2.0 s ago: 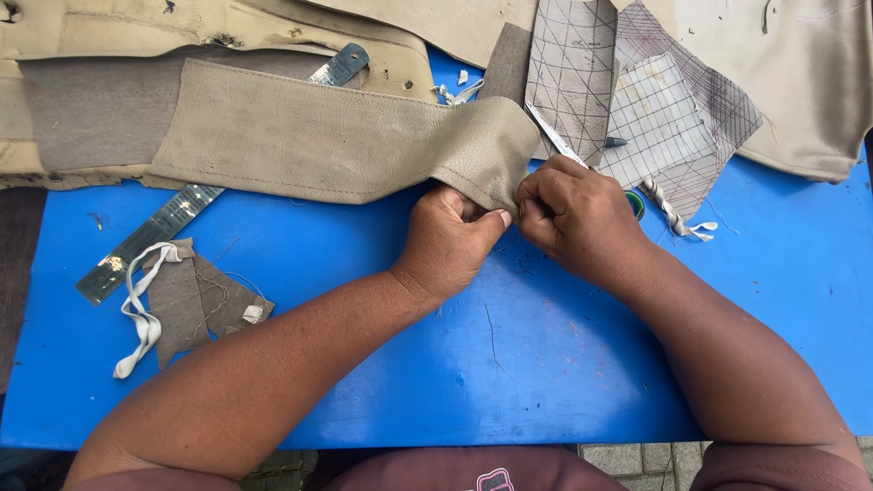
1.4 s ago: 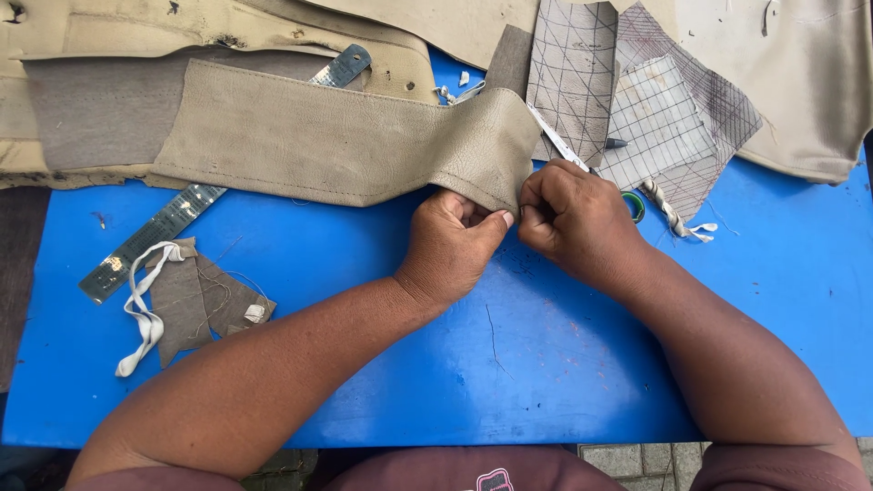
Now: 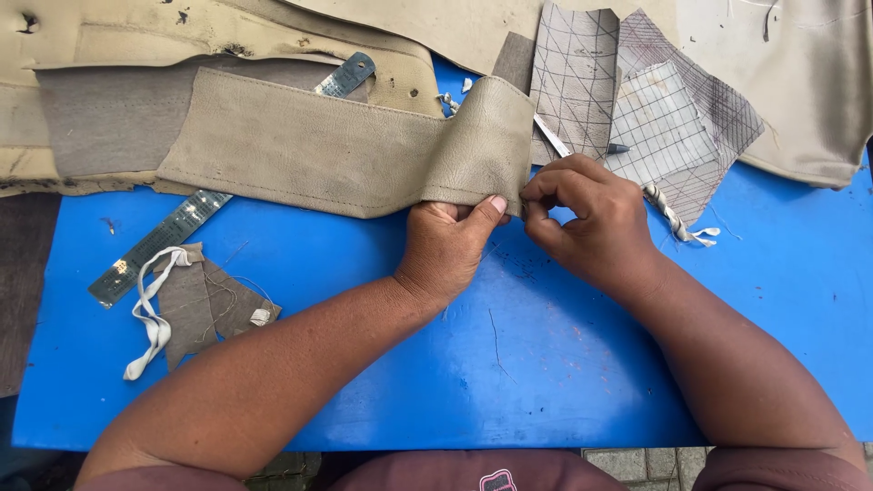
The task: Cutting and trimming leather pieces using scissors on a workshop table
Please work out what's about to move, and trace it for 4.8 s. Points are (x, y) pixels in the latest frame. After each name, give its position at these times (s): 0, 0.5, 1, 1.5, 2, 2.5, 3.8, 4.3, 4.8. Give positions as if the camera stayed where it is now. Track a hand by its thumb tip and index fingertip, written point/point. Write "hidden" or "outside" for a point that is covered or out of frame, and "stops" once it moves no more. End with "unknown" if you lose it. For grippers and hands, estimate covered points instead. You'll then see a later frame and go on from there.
left hand: (502, 197)/(508, 204) (510, 204)/(513, 197) (510, 195)/(510, 181) (512, 197)/(511, 180) (508, 188)/(508, 184) (514, 198)/(513, 190) (518, 194)/(518, 182) (512, 194)/(513, 180) (519, 196)/(519, 185)
right hand: (535, 192)/(531, 200) (536, 199)/(535, 213) (533, 195)/(532, 198) (538, 195)/(538, 204) (539, 191)/(540, 182) (546, 195)/(566, 172) (537, 198)/(530, 191) (568, 194)/(579, 157) (543, 199)/(533, 203)

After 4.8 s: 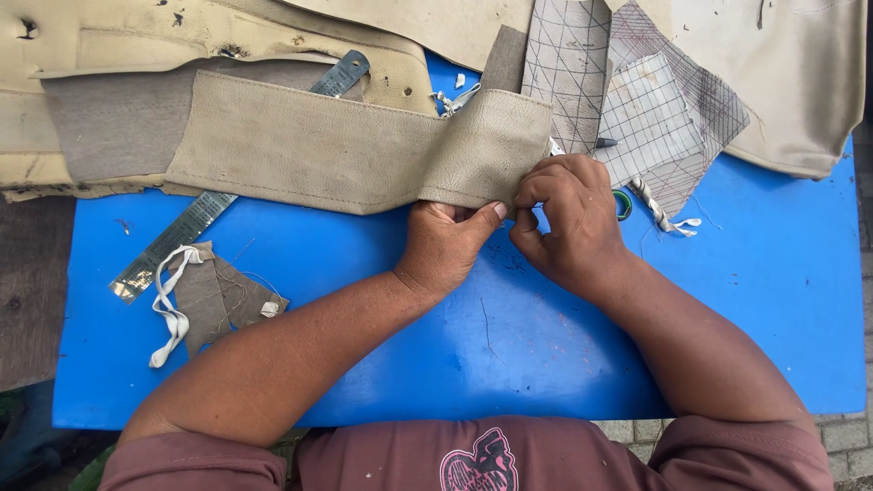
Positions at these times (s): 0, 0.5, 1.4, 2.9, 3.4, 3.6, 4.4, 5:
left hand: (510, 194)/(510, 183) (504, 194)/(504, 184) (497, 193)/(503, 184) (506, 199)/(507, 189) (510, 209)/(515, 198) (507, 215)/(512, 213) (503, 207)/(506, 213) (502, 205)/(508, 208)
right hand: (532, 197)/(521, 202) (587, 167)/(583, 155) (545, 226)/(547, 221) (539, 219)/(542, 218) (520, 204)/(524, 211) (523, 200)/(521, 216) (530, 199)/(524, 208) (528, 193)/(515, 202)

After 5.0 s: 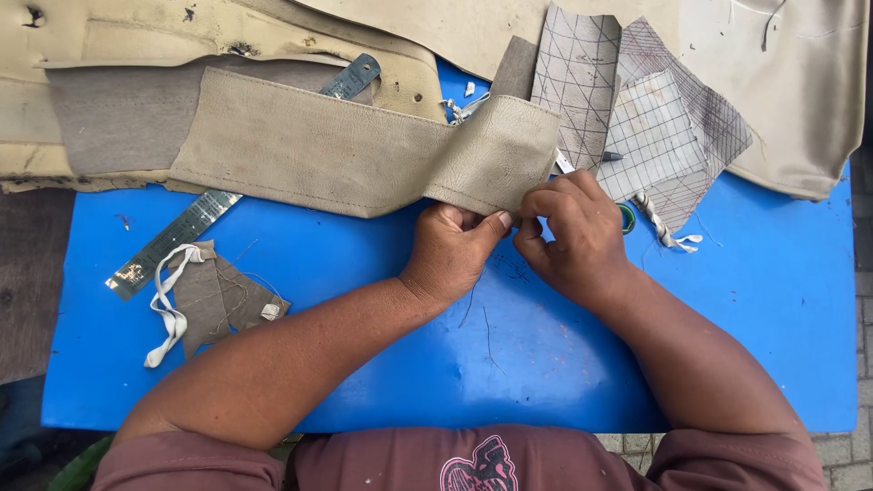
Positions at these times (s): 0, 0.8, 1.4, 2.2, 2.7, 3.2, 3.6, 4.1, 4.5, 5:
left hand: (509, 214)/(514, 218) (507, 207)/(511, 219) (499, 220)/(502, 231) (503, 211)/(510, 212) (514, 209)/(515, 205) (503, 221)/(506, 214) (512, 209)/(513, 208) (510, 217)/(511, 221) (511, 223)/(514, 224) (511, 215)/(513, 202)
right hand: (536, 204)/(524, 212) (588, 187)/(597, 182) (532, 203)/(523, 219) (539, 204)/(556, 190) (530, 211)/(526, 215) (531, 205)/(531, 228) (531, 205)/(536, 225) (527, 214)/(544, 233) (527, 212)/(538, 239) (557, 207)/(568, 213)

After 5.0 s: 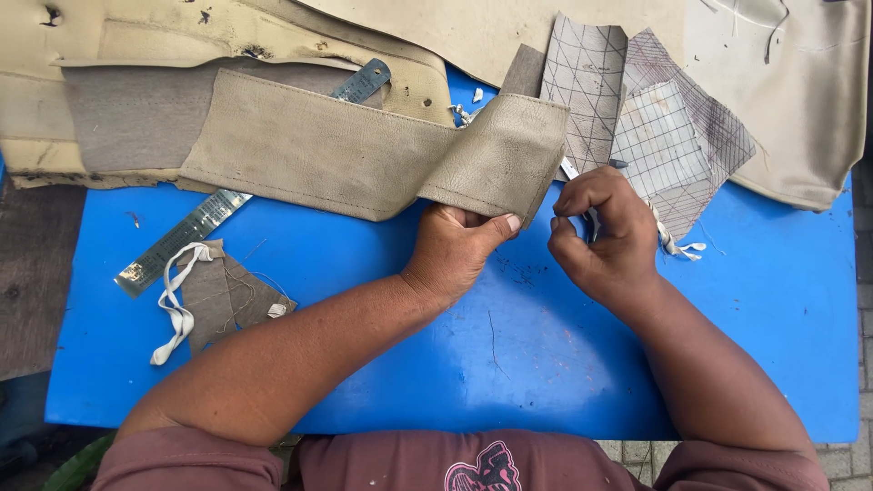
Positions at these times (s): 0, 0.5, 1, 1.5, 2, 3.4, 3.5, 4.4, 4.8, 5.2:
long beige stitched leather strip: (382, 164) (384, 165) (383, 165) (380, 161) (381, 163) (383, 164) (383, 163) (406, 145) (425, 144) (425, 149)
left hand: (517, 218)/(519, 206) (515, 210)/(515, 196) (514, 215)/(513, 195) (516, 211)/(517, 191) (511, 211)/(513, 191) (515, 210)/(516, 204) (514, 209)/(516, 209) (436, 149)/(446, 151) (381, 102)/(388, 104) (388, 79)/(397, 59)
right hand: (563, 211)/(574, 217) (571, 212)/(579, 202) (567, 206)/(587, 199) (535, 206)/(530, 220) (549, 212)/(549, 219) (530, 227)/(532, 205) (530, 219)/(541, 209) (536, 228)/(543, 220) (543, 273)/(539, 261) (619, 399)/(555, 321)

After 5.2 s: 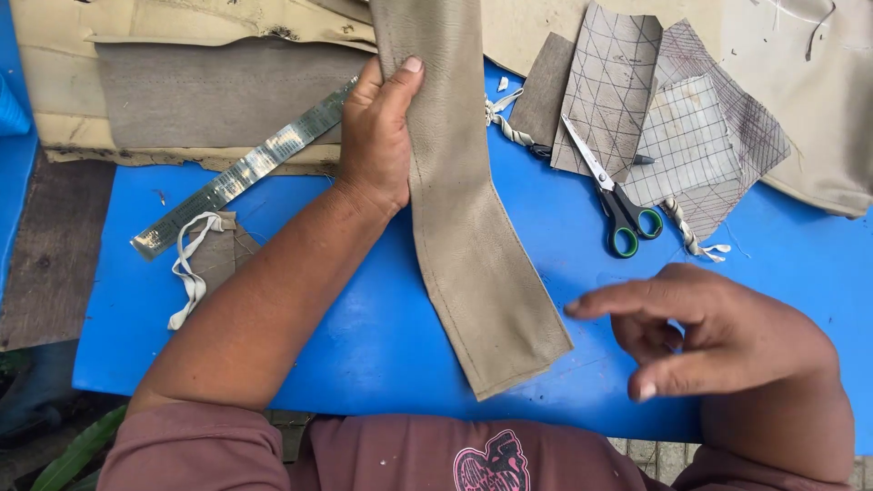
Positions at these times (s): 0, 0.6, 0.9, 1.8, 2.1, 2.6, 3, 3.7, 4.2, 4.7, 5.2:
long beige stitched leather strip: (447, 136) (542, 206) (572, 193) (554, 152) (585, 168) (561, 164) (417, 261) (460, 274) (453, 251) (456, 273) (438, 261)
scissors with black and green handles: (604, 181) (604, 181) (604, 181) (604, 181) (604, 181) (604, 181) (604, 181) (606, 238) (580, 212) (506, 204) (687, 73)
left hand: (414, 63)/(424, 42) (538, 161)/(521, 145) (537, 214)/(516, 206) (489, 153)/(483, 143) (513, 149)/(500, 143) (558, 272)/(610, 245) (549, 294)/(553, 287) (533, 195)/(531, 161) (481, 160)/(493, 166) (462, 173)/(474, 173) (481, 188)/(475, 208)
right hand: (635, 398)/(573, 316) (604, 170)/(608, 157) (647, 129)/(656, 126) (573, 217)/(574, 181) (623, 138)/(636, 120) (569, 187)/(562, 156) (537, 267)/(520, 234) (596, 240)/(611, 218) (595, 242)/(612, 233) (511, 251)/(549, 216) (633, 134)/(684, 123)

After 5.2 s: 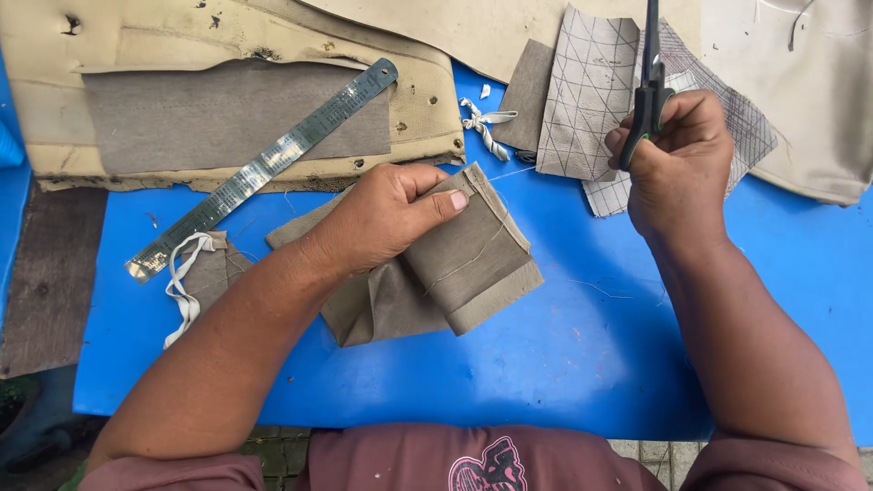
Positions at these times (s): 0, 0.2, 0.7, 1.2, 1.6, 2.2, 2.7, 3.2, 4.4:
long beige stitched leather strip: (426, 270) (422, 265) (438, 287) (397, 228) (399, 219) (409, 238) (421, 277) (430, 283) (439, 303)
scissors with black and green handles: (652, 75) (602, 80) (509, 151) (534, 200) (550, 196) (552, 210) (558, 279) (555, 284) (537, 281)
left hand: (464, 196)/(460, 216) (453, 179)/(447, 197) (482, 224)/(470, 228) (392, 129)/(377, 151) (381, 127)/(372, 134) (386, 137)/(383, 138) (420, 175)/(417, 190) (439, 194)/(431, 214) (460, 221)/(452, 243)
right hand: (614, 134)/(662, 121) (579, 143)/(611, 137) (513, 197)/(549, 169) (561, 280)/(570, 243) (581, 277)/(601, 243) (582, 281)/(589, 259) (571, 330)/(582, 322) (567, 334)/(586, 324) (545, 330)/(574, 326)

